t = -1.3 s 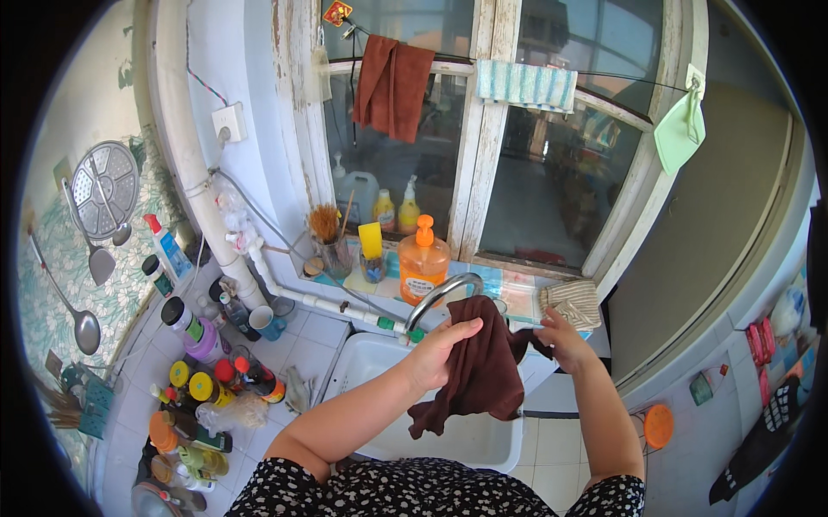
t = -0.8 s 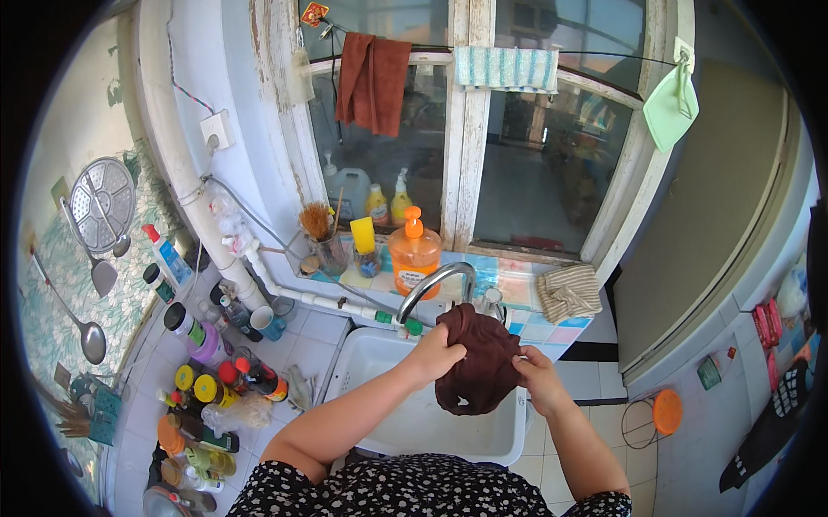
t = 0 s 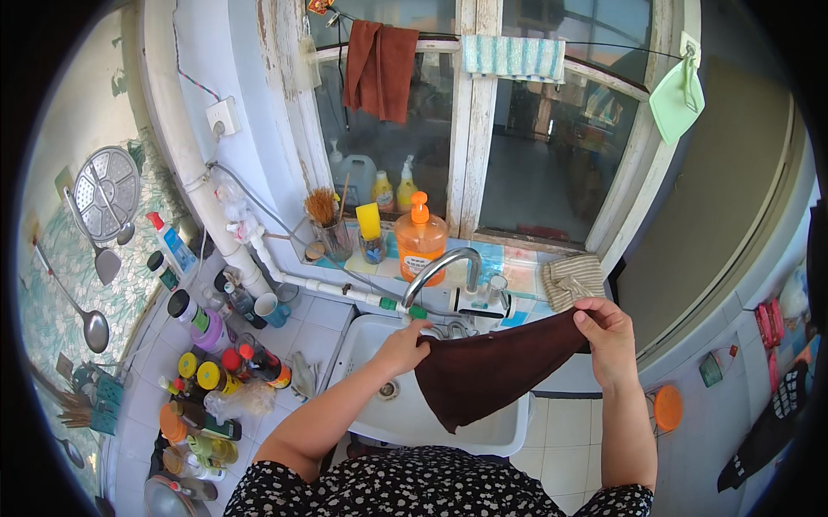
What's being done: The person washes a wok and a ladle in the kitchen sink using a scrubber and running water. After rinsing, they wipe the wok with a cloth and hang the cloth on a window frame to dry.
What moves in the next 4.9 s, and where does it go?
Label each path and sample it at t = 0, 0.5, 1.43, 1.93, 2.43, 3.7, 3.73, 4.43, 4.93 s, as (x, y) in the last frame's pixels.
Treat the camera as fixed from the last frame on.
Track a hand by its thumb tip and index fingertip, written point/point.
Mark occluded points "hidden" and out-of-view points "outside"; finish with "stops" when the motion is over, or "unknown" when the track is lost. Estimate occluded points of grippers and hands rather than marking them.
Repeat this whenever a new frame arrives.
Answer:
dark brown cloth: (492, 368) (507, 347) (439, 374) (444, 360) (437, 355) (483, 372) (486, 363) (506, 372) (503, 331)
left hand: (432, 345)/(430, 326) (416, 331)/(415, 315) (350, 341)/(349, 338) (369, 389)/(372, 387) (369, 373)/(367, 372) (401, 323)/(408, 325) (401, 312)/(410, 315) (427, 361)/(417, 357) (513, 259)/(519, 271)
right hand: (578, 315)/(579, 302) (608, 341)/(610, 311) (518, 355)/(516, 350) (503, 404)/(492, 397) (510, 390)/(507, 386) (597, 323)/(580, 323) (611, 312)/(590, 311) (592, 374)/(592, 364) (593, 318)/(593, 308)

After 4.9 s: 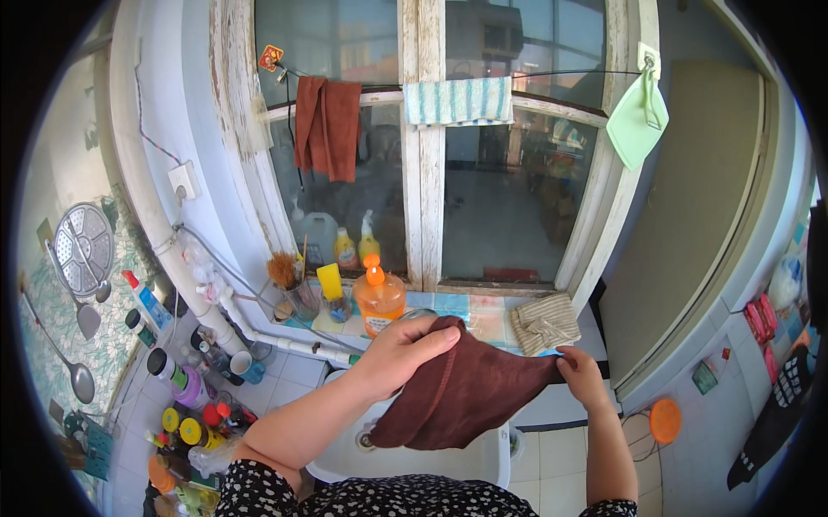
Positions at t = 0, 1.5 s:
dark brown cloth: (459, 392) (568, 154)
blue and white striped towel: (458, 102) (408, 124)
left hand: (451, 332)/(461, 340) (433, 110)/(438, 100)
right hand: (560, 363)/(560, 352) (575, 89)/(564, 81)

